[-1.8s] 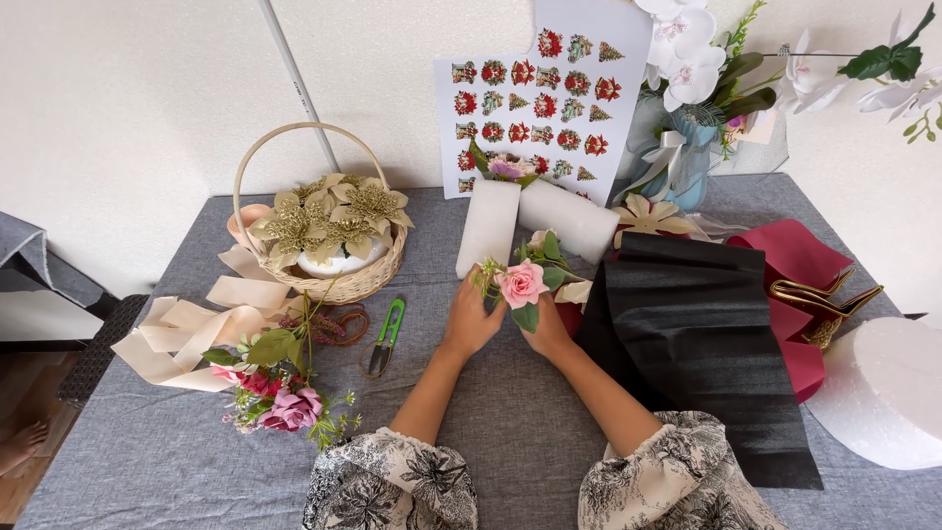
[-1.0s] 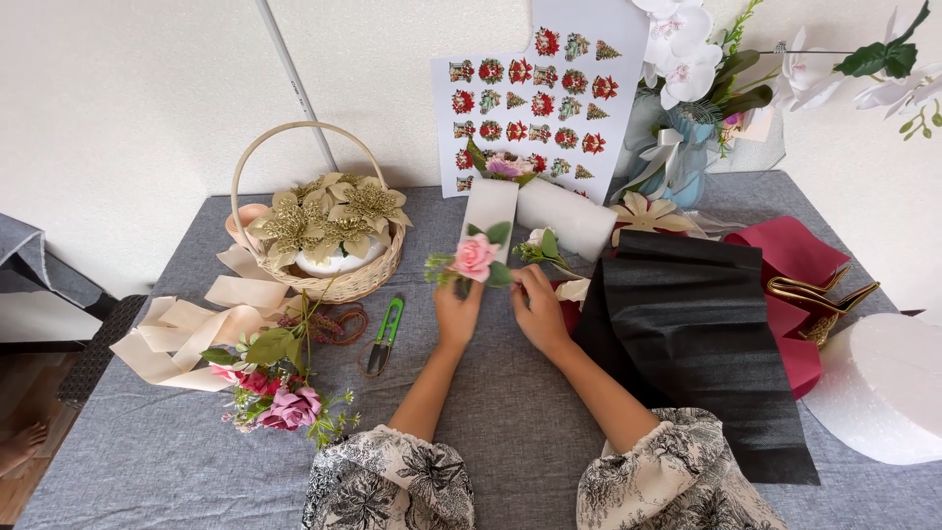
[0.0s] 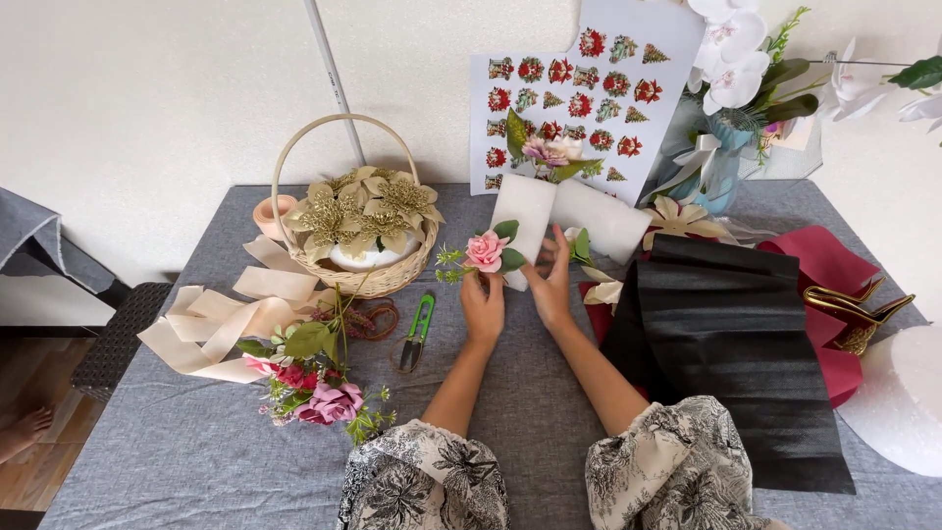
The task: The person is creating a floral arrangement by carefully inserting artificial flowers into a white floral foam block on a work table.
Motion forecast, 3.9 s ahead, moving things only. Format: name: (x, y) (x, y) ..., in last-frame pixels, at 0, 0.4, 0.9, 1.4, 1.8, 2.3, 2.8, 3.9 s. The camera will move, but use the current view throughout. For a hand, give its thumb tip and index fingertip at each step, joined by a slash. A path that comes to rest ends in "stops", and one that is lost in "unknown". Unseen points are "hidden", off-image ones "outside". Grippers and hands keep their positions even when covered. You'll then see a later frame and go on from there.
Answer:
pink rose sprig with green leaves: (486, 253) (486, 255) (480, 256) (479, 254) (510, 254) (537, 234) (534, 243) (532, 247)
white foam block topped with flowers: (521, 218) (502, 192) (470, 186) stops
left hand: (491, 269)/(489, 266) (493, 270)/(486, 262) (487, 274)/(484, 273) (488, 271)/(485, 272) (516, 274)/(504, 259) (542, 244)/(529, 228) (533, 252)/(525, 236) (546, 262)/(535, 249)
right hand: (521, 255)/(561, 225) (494, 247)/(535, 200) (476, 204)/(519, 189) (481, 239)/(517, 205) (529, 273)/(522, 262) (558, 254)/(556, 232) (586, 231)/(556, 249) (566, 229)/(544, 250)

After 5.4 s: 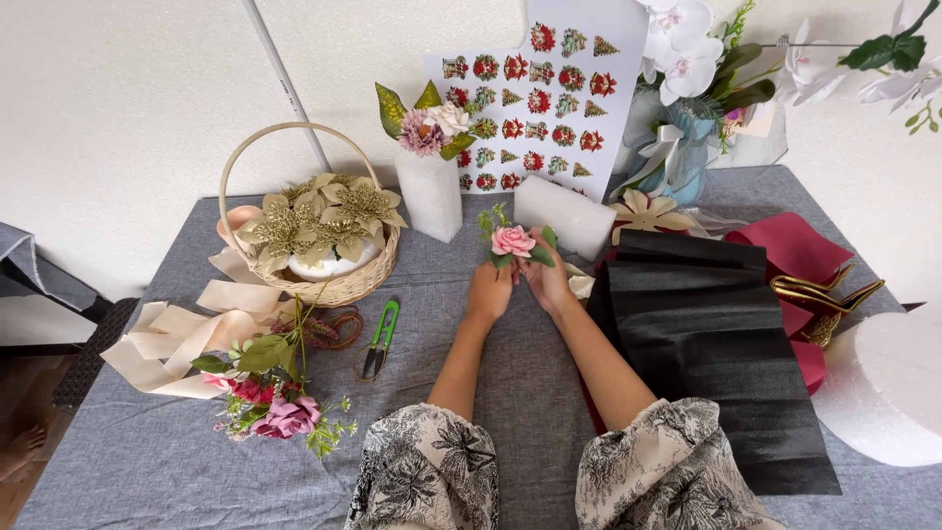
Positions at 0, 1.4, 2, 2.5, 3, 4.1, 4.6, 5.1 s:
pink rose sprig with green leaves: (512, 243) (502, 234) (500, 233) (505, 248) (491, 244) (491, 257) stops
left hand: (506, 260)/(516, 284) (496, 245)/(516, 251) (494, 252)/(501, 241) (505, 257)/(504, 248) (486, 261)/(485, 249) (488, 260)/(480, 257) stops
right hand: (534, 229)/(523, 243) (530, 233)/(517, 238) (518, 226)/(516, 229) (520, 237)/(522, 240) (507, 240)/(510, 244) (514, 239)/(514, 226) (515, 235)/(512, 237) (545, 209)/(533, 205)

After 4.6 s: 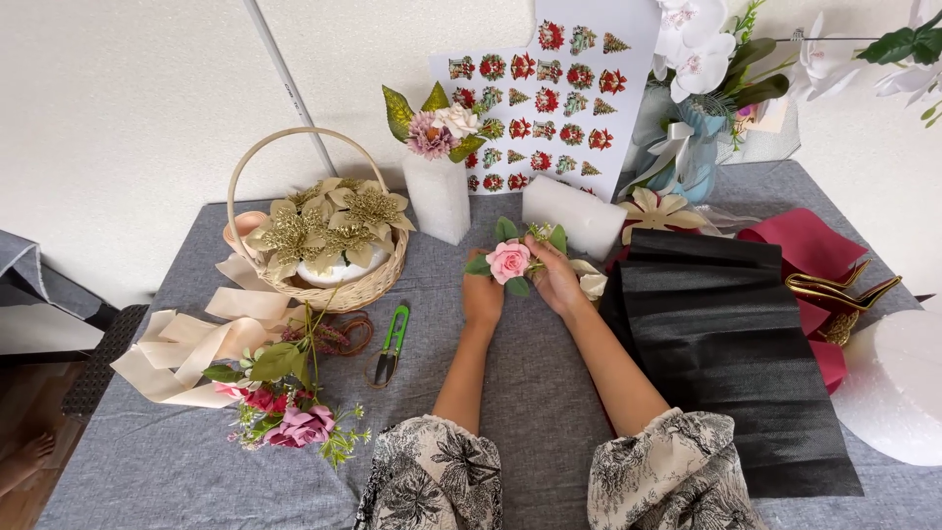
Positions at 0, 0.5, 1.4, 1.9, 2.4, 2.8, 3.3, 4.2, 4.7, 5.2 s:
pink rose sprig with green leaves: (508, 262) (505, 256) (505, 253) (503, 255) (509, 257) (506, 255) (497, 241) (503, 242) (490, 240) (506, 245)
left hand: (505, 264)/(496, 261) (499, 262)/(494, 259) (500, 262)/(502, 247) (514, 256)/(505, 238) (516, 262)/(506, 240) (521, 263)/(508, 245) (491, 260)/(487, 251) (493, 259)/(492, 252) (488, 257)/(492, 251) (497, 260)/(502, 252)
right hand: (527, 237)/(523, 239) (557, 211)/(544, 207) (515, 233)/(512, 239) (517, 229)/(515, 239) (510, 242)/(511, 238) (511, 239)/(514, 238) (521, 232)/(521, 243) (515, 247)/(515, 241) (507, 251)/(514, 261) (539, 217)/(525, 243)

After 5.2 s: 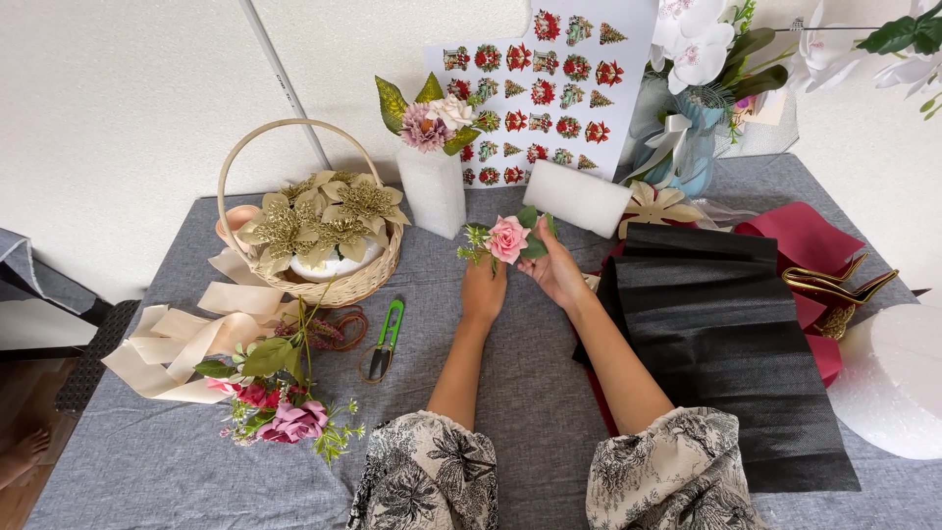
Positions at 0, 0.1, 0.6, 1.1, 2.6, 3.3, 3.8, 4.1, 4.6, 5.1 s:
pink rose sprig with green leaves: (506, 240) (504, 243) (503, 243) (492, 244) (485, 230) (484, 238) (475, 235) (476, 236) (489, 237) (493, 235)
left hand: (497, 256)/(503, 247) (500, 260)/(501, 250) (518, 263)/(510, 249) (503, 260)/(498, 245) (489, 251)/(492, 253) (483, 259)/(488, 251) (489, 256)/(480, 234) (490, 252)/(482, 232) (486, 260)/(492, 255) (484, 254)/(488, 246)
right hand: (540, 212)/(526, 238) (549, 209)/(527, 228) (545, 215)/(517, 222) (537, 220)/(510, 232) (538, 223)/(509, 235) (533, 225)/(509, 231) (509, 255)/(505, 243) (504, 262)/(507, 245) (542, 223)/(505, 234) (542, 222)/(513, 227)

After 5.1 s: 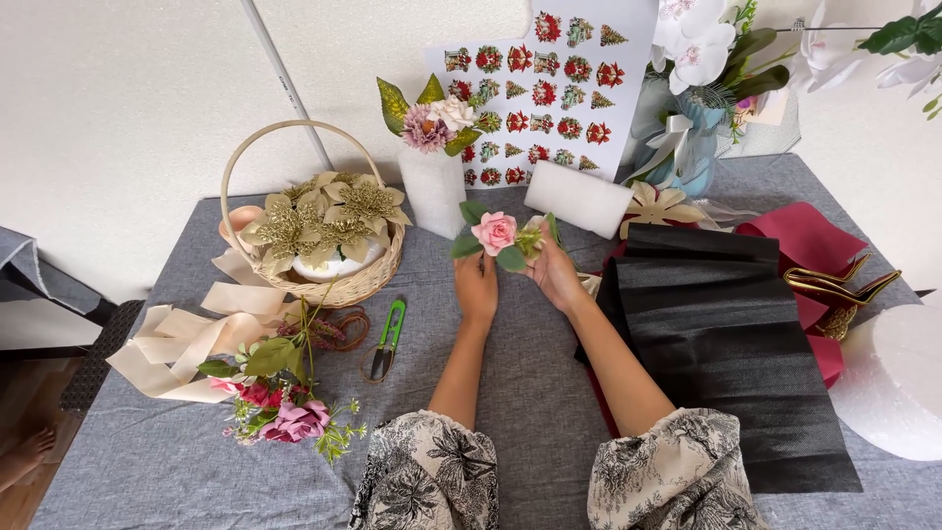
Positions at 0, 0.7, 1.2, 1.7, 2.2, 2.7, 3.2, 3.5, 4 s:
right hand: (545, 221)/(516, 226) (556, 204)/(545, 204) (494, 235)/(486, 228) (498, 247)/(481, 236) (493, 252)/(477, 235) (495, 245)/(476, 239) (495, 246)/(475, 237) (494, 245)/(478, 234) (486, 252)/(473, 230)

